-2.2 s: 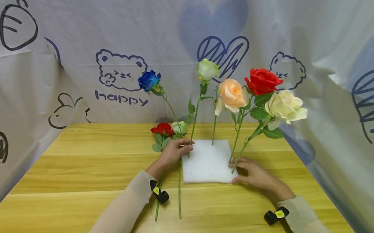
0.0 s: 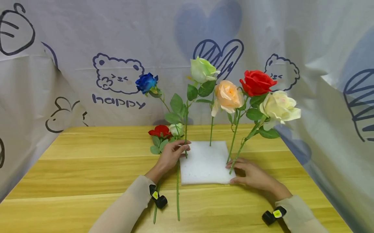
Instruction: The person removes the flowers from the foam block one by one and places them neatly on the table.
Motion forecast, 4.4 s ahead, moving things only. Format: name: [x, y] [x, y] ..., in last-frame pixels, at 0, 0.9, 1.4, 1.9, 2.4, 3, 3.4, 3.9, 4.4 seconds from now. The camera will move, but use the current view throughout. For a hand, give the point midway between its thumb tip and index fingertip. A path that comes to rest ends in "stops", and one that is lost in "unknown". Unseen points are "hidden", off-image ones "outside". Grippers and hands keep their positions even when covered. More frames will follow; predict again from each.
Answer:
light green rose: [188, 107] [172, 102] [161, 102] [153, 104] [139, 107] [126, 113] [125, 120] [128, 134] [135, 145]
left hand: [188, 143] [180, 141] [170, 143] [161, 145] [151, 148] [140, 154] [137, 159] [135, 165] [137, 172]

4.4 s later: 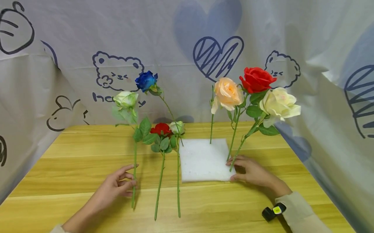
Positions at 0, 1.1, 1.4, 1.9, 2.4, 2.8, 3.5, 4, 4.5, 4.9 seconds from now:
light green rose: [136, 143] [146, 161] [146, 164] [146, 167] stops
left hand: [138, 170] [145, 181] [146, 182] [144, 184] [145, 184] [144, 181] [151, 164] [158, 153] [164, 144] [171, 139]

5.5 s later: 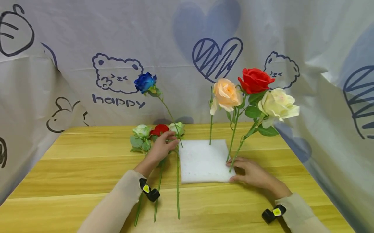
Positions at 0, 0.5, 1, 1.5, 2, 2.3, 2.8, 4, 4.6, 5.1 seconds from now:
blue rose: [165, 105] [167, 103] [176, 102] [175, 102] [174, 102] [172, 98] [162, 97] [140, 106] [138, 117] [130, 128]
left hand: [177, 135] [180, 134] [184, 135] [184, 136] [184, 135] [184, 133] [174, 133] [150, 143] [139, 153] [132, 164]

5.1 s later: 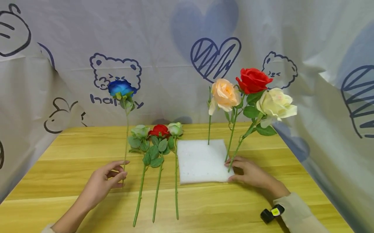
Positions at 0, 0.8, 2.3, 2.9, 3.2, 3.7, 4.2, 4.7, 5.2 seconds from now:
blue rose: [128, 128] [121, 147] [119, 172] [122, 172] [120, 172] stops
left hand: [130, 165] [120, 178] [114, 192] [119, 192] [118, 191] [117, 189] [117, 187] [117, 179] [123, 171]

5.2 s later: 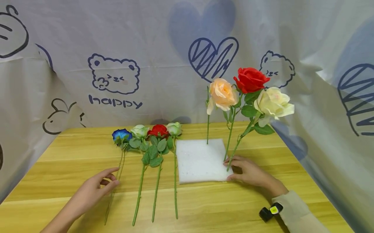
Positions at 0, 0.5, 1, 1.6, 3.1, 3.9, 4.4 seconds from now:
left hand: [123, 171] [135, 162] [147, 152] [163, 144] [194, 132] [204, 133] [206, 134]

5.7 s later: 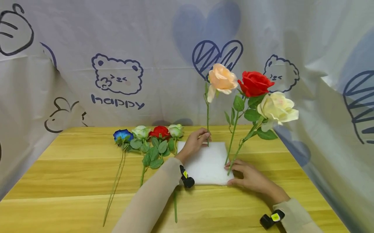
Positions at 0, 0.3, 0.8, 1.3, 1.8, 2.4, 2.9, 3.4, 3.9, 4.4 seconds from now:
peach rose: [208, 105] [203, 104] [195, 97] [193, 96] [189, 95] [180, 94] [170, 96] [153, 100] [135, 109] [119, 119]
left hand: [207, 134] [205, 133] [199, 127] [195, 127] [189, 128] [181, 129] [171, 131] [156, 135] [136, 144] [120, 154]

